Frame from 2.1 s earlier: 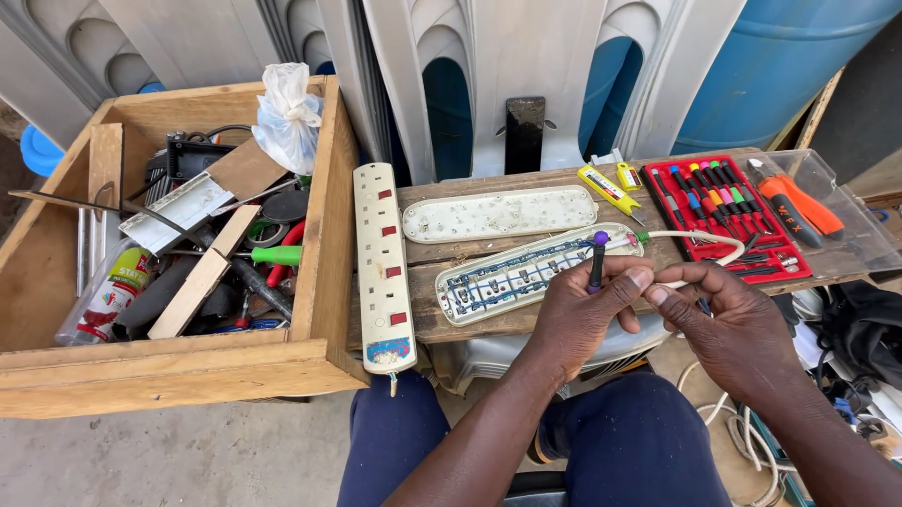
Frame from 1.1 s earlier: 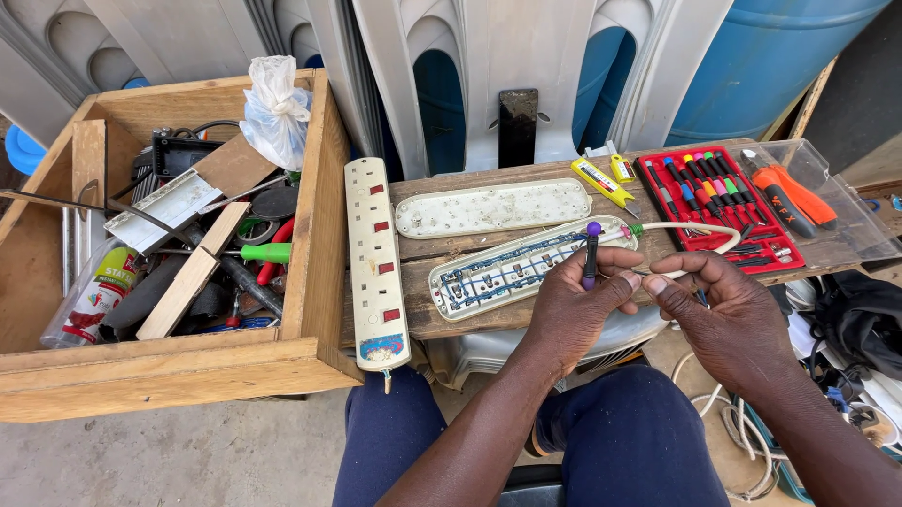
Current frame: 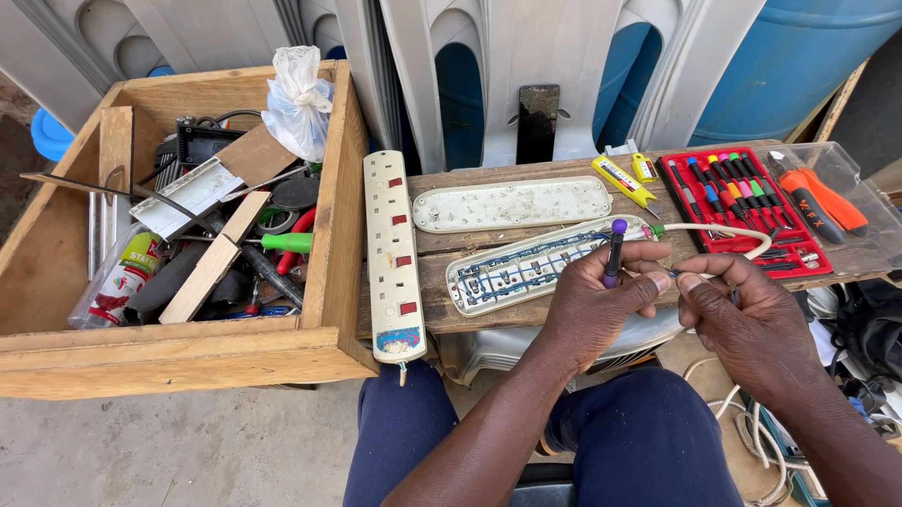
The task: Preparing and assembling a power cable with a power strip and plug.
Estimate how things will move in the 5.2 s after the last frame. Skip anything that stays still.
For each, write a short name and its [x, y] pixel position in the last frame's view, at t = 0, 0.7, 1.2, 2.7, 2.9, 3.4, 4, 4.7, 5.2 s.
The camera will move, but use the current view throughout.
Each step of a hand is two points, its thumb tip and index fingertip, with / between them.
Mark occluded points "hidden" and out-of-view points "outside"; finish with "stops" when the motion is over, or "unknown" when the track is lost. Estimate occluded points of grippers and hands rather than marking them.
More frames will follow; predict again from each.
small black screwdriver with purple cap: [615, 255] [565, 229] [575, 230] [585, 232] [583, 237] [581, 268] [599, 271] [580, 274] [559, 237]
white power cable: [765, 242] [656, 245] [708, 231] [730, 229] [750, 228] [754, 231] [758, 236] [762, 247] [746, 215]
left hand: [664, 283]/[667, 252] [612, 244]/[612, 227] [617, 255]/[624, 228] [618, 246]/[628, 227] [618, 252]/[626, 231] [614, 275]/[625, 259] [633, 271]/[636, 252] [589, 293]/[574, 247] [577, 240]/[571, 228]
right hand: [685, 281]/[673, 271] [633, 248]/[632, 240] [635, 258]/[635, 246] [642, 247]/[635, 238] [641, 263]/[632, 253] [635, 275]/[626, 278] [657, 298]/[650, 288] [655, 291]/[643, 286] [608, 231]/[602, 234]

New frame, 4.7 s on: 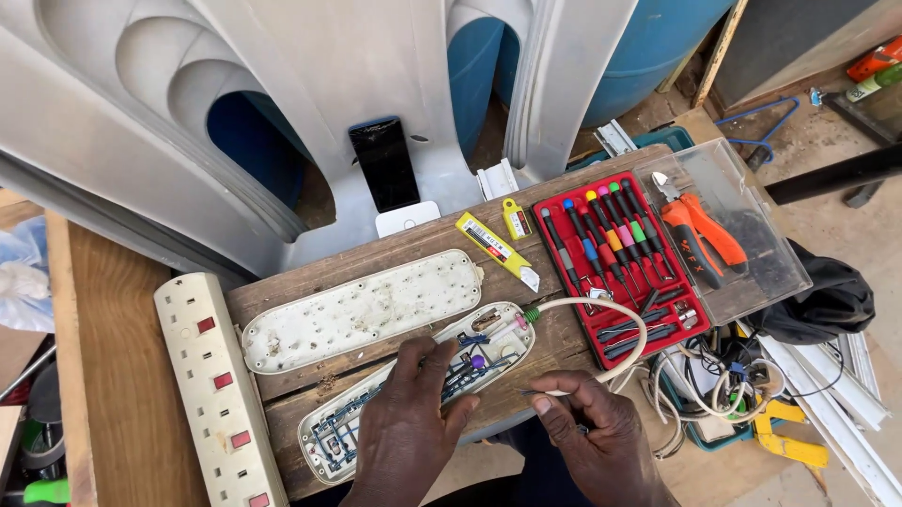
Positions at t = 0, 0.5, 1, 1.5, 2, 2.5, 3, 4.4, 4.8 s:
small black screwdriver with purple cap: [462, 377] [430, 350] [412, 335] [414, 344] [407, 346] [401, 385] [406, 400] [375, 419] [381, 424]
white power cable: [641, 335] [621, 310] [619, 335] [612, 336] [610, 341] [594, 382] [584, 389] [586, 412] [581, 419]
left hand: [474, 398]/[452, 343] [447, 357]/[443, 327] [426, 350]/[434, 335] [422, 351]/[434, 336] [428, 370]/[435, 346] [411, 407]/[421, 376] [439, 413]/[438, 398] [416, 422]/[425, 418] [426, 430]/[432, 416]
right hand: [538, 402]/[527, 390] [480, 342]/[478, 334] [476, 343]/[473, 331] [464, 348]/[465, 337] [456, 353]/[451, 333] [472, 370]/[460, 358] [456, 366]/[446, 356] [487, 425]/[475, 390] [487, 429]/[476, 404]

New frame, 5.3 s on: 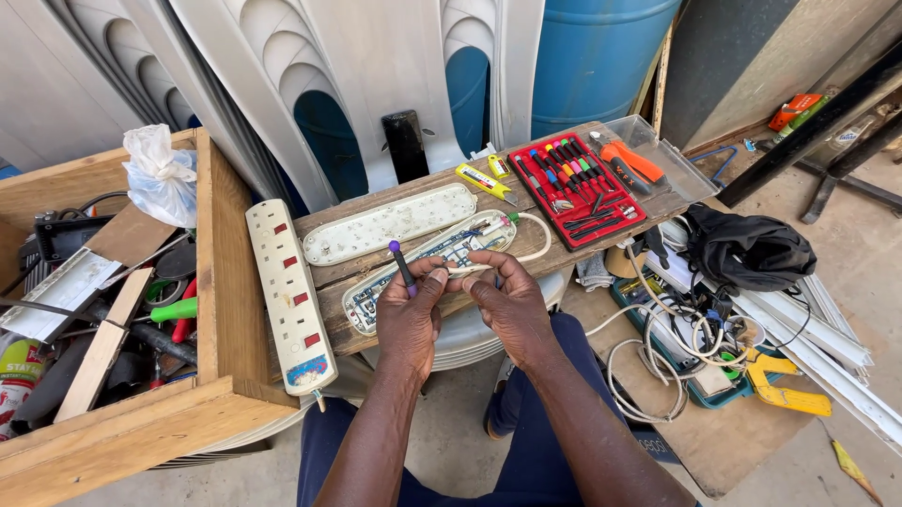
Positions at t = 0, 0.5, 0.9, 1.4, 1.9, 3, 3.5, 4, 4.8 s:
small black screwdriver with purple cap: [403, 269] [401, 267] [404, 271] [405, 272] [407, 270] [421, 276] [416, 277] stops
left hand: [441, 274]/[441, 266] [438, 276]/[441, 261] [441, 277]/[443, 262] [437, 280]/[444, 263] [447, 283]/[447, 263] [457, 287]/[449, 271] [451, 289]/[450, 277] stops
right hand: [471, 281]/[470, 258] [478, 289]/[472, 279] [474, 288]/[474, 274] [472, 287]/[469, 274] [465, 290]/[463, 279] [466, 292]/[471, 287] [470, 290]/[467, 289] [471, 291]/[462, 289] [474, 294]/[468, 283]

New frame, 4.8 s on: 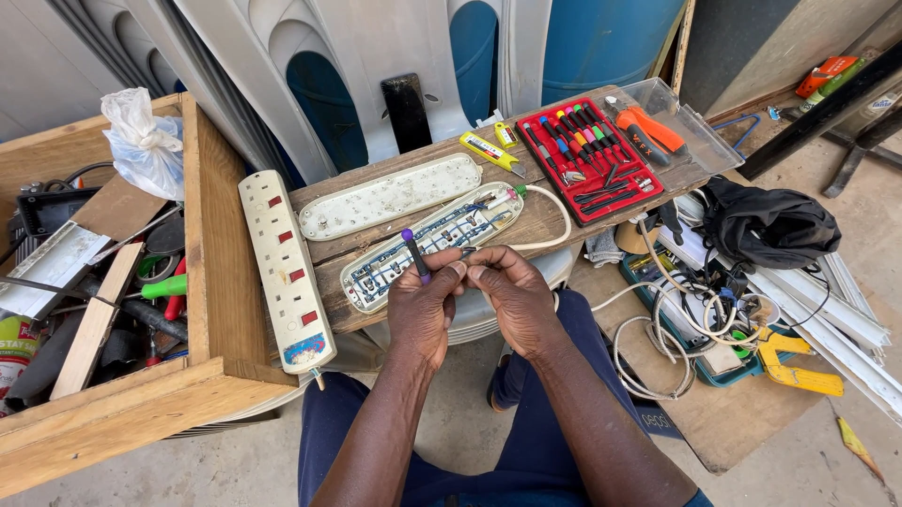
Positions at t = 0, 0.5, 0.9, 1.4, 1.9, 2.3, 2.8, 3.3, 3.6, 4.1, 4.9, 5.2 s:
small black screwdriver with purple cap: [416, 256] [408, 255] [414, 254] [410, 252] [383, 256] [332, 244] [377, 228] [384, 226] [380, 228] [377, 235] [364, 241] [364, 241]
white power cable: [567, 231] [567, 225] [571, 208] [570, 220] [564, 227] [563, 237] stops
left hand: [459, 269]/[458, 255] [450, 266]/[449, 252] [450, 264]/[452, 253] [453, 262]/[447, 246] [432, 258]/[414, 238] [381, 237]/[368, 227] [372, 254]/[379, 228] [370, 235]/[383, 219] [366, 232]/[380, 221] [358, 235]/[366, 220] [463, 260]/[456, 262] [458, 271]/[457, 256]
right hand: [478, 270]/[472, 259] [475, 266]/[473, 255] [481, 257]/[475, 251] [469, 263]/[465, 255] [460, 261]/[456, 256] [476, 255]/[476, 249] [479, 255]/[479, 247] [477, 256]/[477, 248] [477, 256]/[476, 248] [477, 256]/[477, 248] [478, 255]/[476, 247] [485, 252]/[483, 245]

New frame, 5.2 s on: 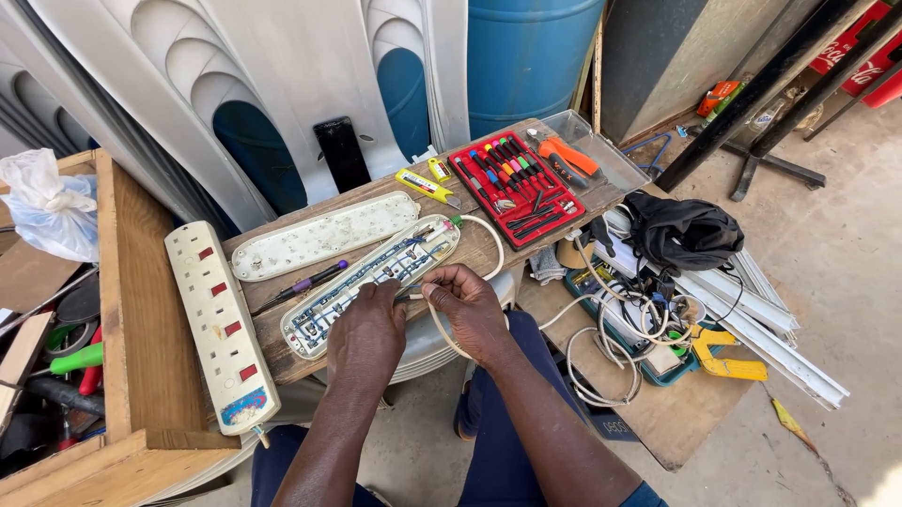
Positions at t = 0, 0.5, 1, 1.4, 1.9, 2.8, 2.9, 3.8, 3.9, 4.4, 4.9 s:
left hand: [401, 305]/[399, 290] [399, 304]/[407, 294] [400, 307]/[401, 301] [396, 297]/[400, 297] [378, 305]/[389, 310] [393, 315]/[400, 311] [396, 313]/[402, 313] [414, 308]/[416, 307] [405, 310]/[409, 307] [407, 303]/[403, 296] [394, 302]/[401, 299]

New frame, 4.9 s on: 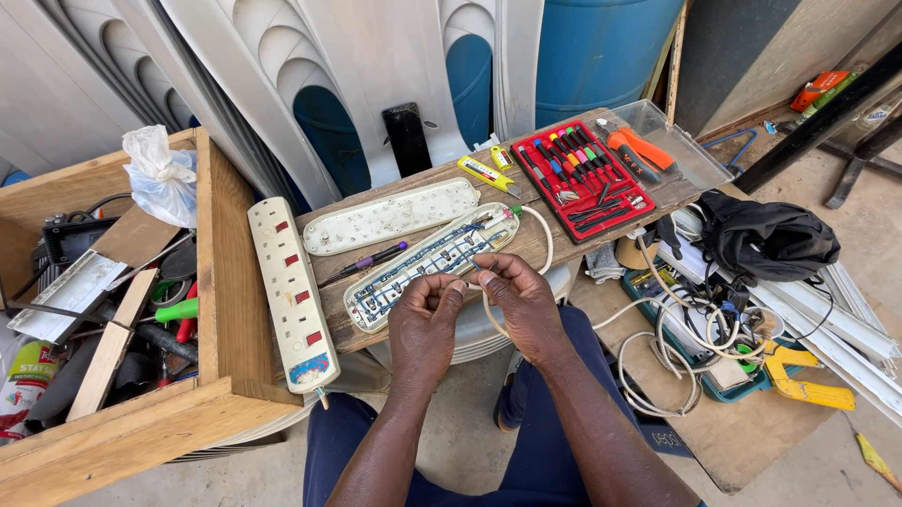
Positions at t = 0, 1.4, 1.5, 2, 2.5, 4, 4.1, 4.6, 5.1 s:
left hand: [452, 284]/[458, 282] [461, 290]/[462, 292] [460, 291]/[461, 293] [461, 289]/[465, 282] [460, 294]/[468, 286] [456, 307]/[472, 293] [450, 307]/[464, 294] [445, 307]/[453, 287] [443, 296]/[450, 279]

